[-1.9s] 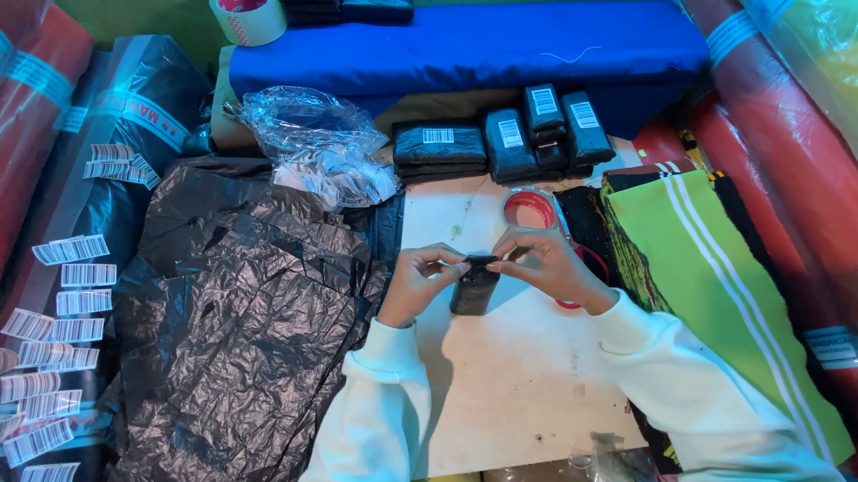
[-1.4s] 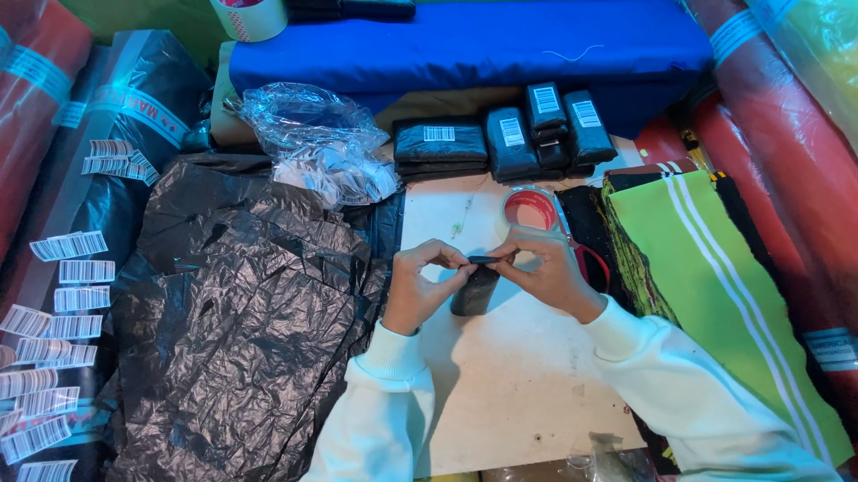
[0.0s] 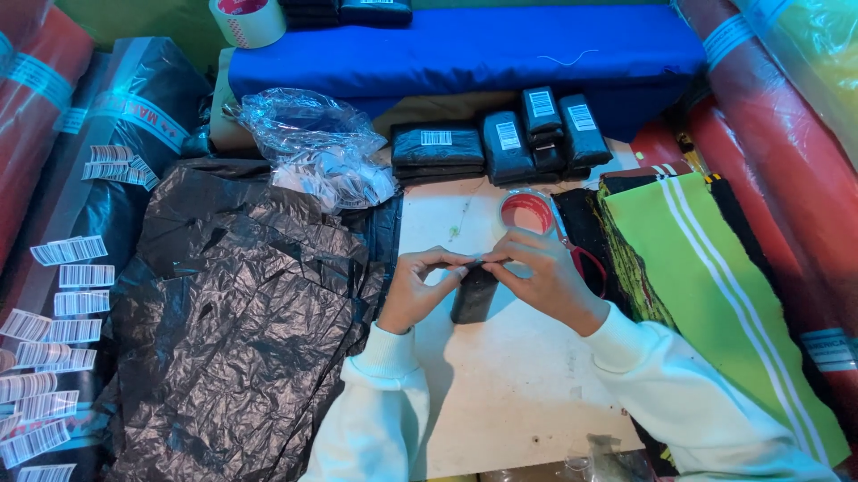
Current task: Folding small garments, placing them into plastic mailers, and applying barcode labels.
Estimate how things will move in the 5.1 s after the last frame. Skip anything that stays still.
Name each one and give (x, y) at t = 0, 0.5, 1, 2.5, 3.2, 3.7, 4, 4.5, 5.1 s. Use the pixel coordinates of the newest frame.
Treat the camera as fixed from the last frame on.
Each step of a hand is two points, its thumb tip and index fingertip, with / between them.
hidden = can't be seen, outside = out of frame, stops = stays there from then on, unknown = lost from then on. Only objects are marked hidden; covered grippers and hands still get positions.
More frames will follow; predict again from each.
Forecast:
left hand: (464, 269)/(473, 258) (468, 270)/(474, 268) (467, 283)/(470, 278) (472, 283)/(470, 270) (458, 278)/(455, 272) (456, 282)/(454, 275) (473, 299)/(475, 287) (474, 291)/(483, 281) (472, 291)/(482, 289)
right hand: (487, 261)/(486, 264) (494, 266)/(490, 268) (486, 281)/(485, 280) (480, 281)/(476, 282) (482, 277)/(476, 277) (484, 277)/(478, 279) (493, 282)/(493, 281) (491, 279)/(485, 254) (487, 269)/(482, 268)

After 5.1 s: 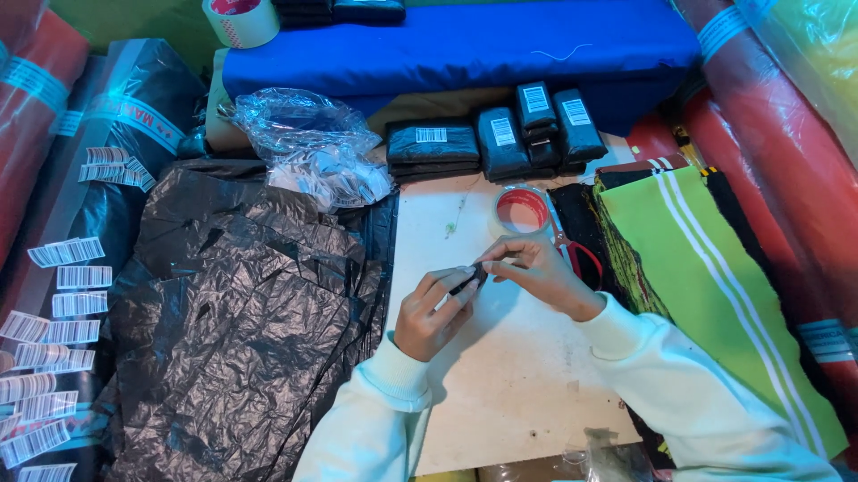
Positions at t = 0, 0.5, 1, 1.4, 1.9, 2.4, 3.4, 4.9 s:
small black plastic-wrapped package: (469, 283) (467, 277) (479, 304) (480, 300) (480, 302) (470, 290) (461, 296) (456, 284)
left hand: (468, 288)/(479, 286) (462, 285)/(472, 279) (450, 276)/(455, 269) (453, 278)/(454, 269) (453, 281)/(455, 271) (462, 287)/(467, 279) (459, 288)/(458, 282) (452, 277)/(452, 255)
right hand: (484, 266)/(479, 265) (492, 239)/(471, 250) (477, 276)/(477, 252) (476, 278)/(477, 257) (476, 278)/(474, 263) (471, 283)/(473, 257) (470, 284)/(463, 271) (464, 281)/(463, 262)

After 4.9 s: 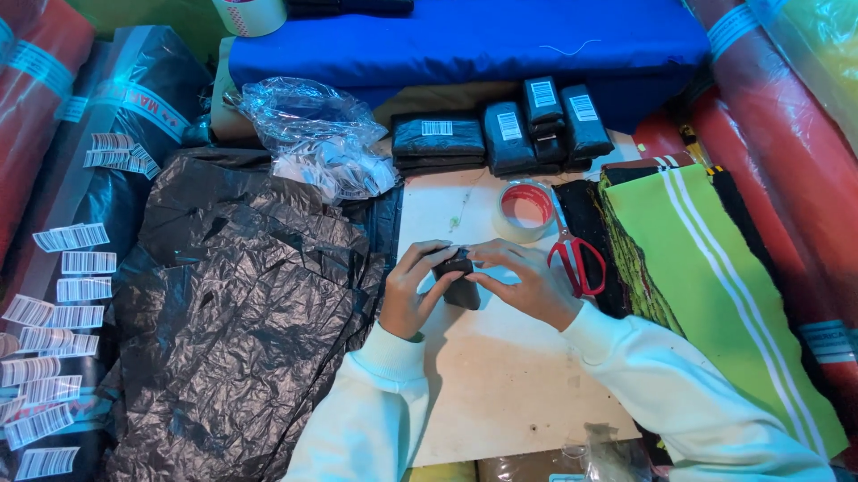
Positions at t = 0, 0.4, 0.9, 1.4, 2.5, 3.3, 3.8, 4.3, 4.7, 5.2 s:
left hand: (455, 271)/(455, 249) (454, 270)/(453, 248) (458, 272)/(456, 249) (472, 283)/(467, 267) (469, 273)/(466, 263) (443, 276)/(455, 271) (456, 275)/(459, 267) (448, 270)/(457, 268) (445, 271)/(456, 270) (452, 274)/(452, 272)
right hand: (467, 275)/(466, 256) (465, 275)/(465, 263) (468, 273)/(467, 258) (474, 269)/(476, 264) (476, 265)/(467, 256) (468, 276)/(463, 247) (469, 276)/(465, 263) (474, 274)/(468, 276) stops

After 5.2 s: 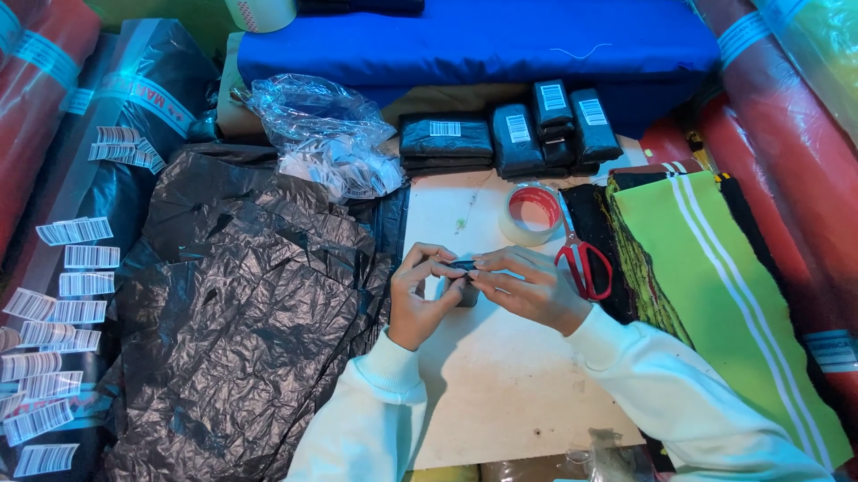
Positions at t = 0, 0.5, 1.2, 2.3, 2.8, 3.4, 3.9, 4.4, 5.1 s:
clear tape roll with red core: (532, 213) (532, 213) (532, 213) (532, 213) (532, 213) (532, 213) (530, 213) (514, 222) (513, 223)
red-handled scissors: (578, 254) (578, 254) (578, 254) (578, 254) (565, 258) (551, 289) (551, 289) (551, 289) (547, 307)
left hand: (460, 275)/(460, 274) (453, 279)/(459, 278) (446, 273)/(454, 265) (446, 340)/(473, 309) (452, 334)/(446, 322) (463, 315)/(453, 312) (462, 311)/(454, 307) stops
right hand: (479, 281)/(473, 280) (473, 283)/(466, 282) (478, 282)/(470, 284) (491, 307)/(483, 301) (550, 269)/(568, 223) (562, 203)/(548, 201) (559, 192)/(550, 184) (541, 244)/(554, 227) (571, 320)/(562, 300)

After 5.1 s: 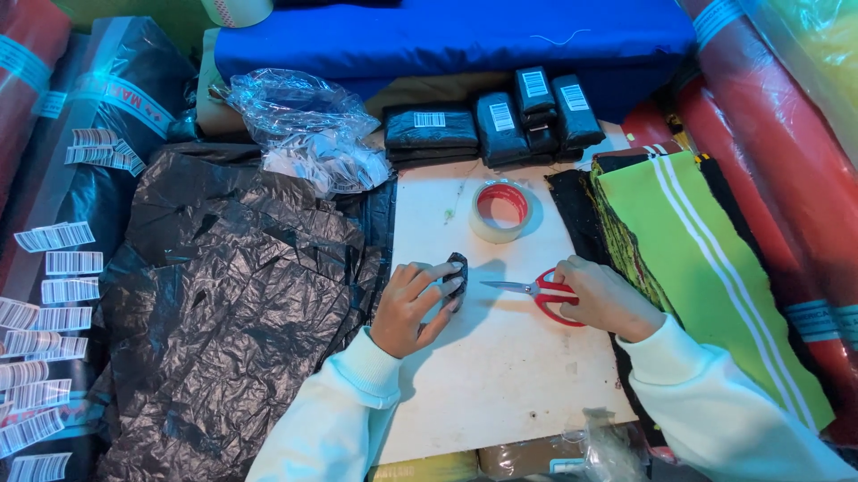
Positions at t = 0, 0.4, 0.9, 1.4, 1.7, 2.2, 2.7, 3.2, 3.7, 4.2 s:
red-handled scissors: (540, 291) (601, 225) (564, 214) (560, 213) (559, 211) (557, 223) (549, 237) stops
small piece of clear tape: hidden hidden hidden hidden hidden hidden hidden (530, 190) (499, 223) (469, 274)
right hand: (564, 304)/(554, 285) (587, 223)/(586, 246) (550, 216)/(554, 236) (547, 216)/(550, 233) (548, 220)/(548, 236) (550, 242)/(564, 234) (557, 199)/(554, 192) (535, 190)/(536, 189) (505, 222)/(499, 222) (478, 270)/(480, 285)

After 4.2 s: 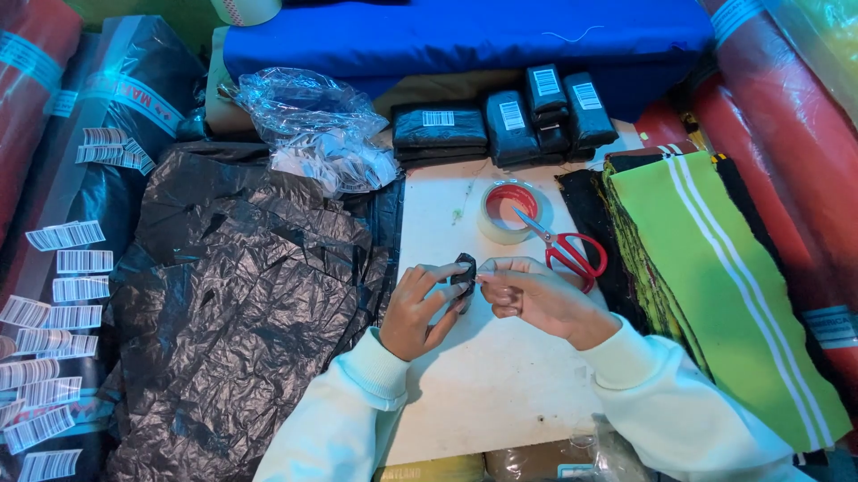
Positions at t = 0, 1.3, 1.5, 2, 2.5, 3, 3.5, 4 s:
right hand: (485, 274)/(487, 290) (482, 271)/(477, 281) (482, 268)/(476, 279) (481, 266)/(475, 279) (473, 277)/(471, 275) (474, 278)/(478, 272) (476, 277)/(478, 265) (475, 277)/(475, 260)

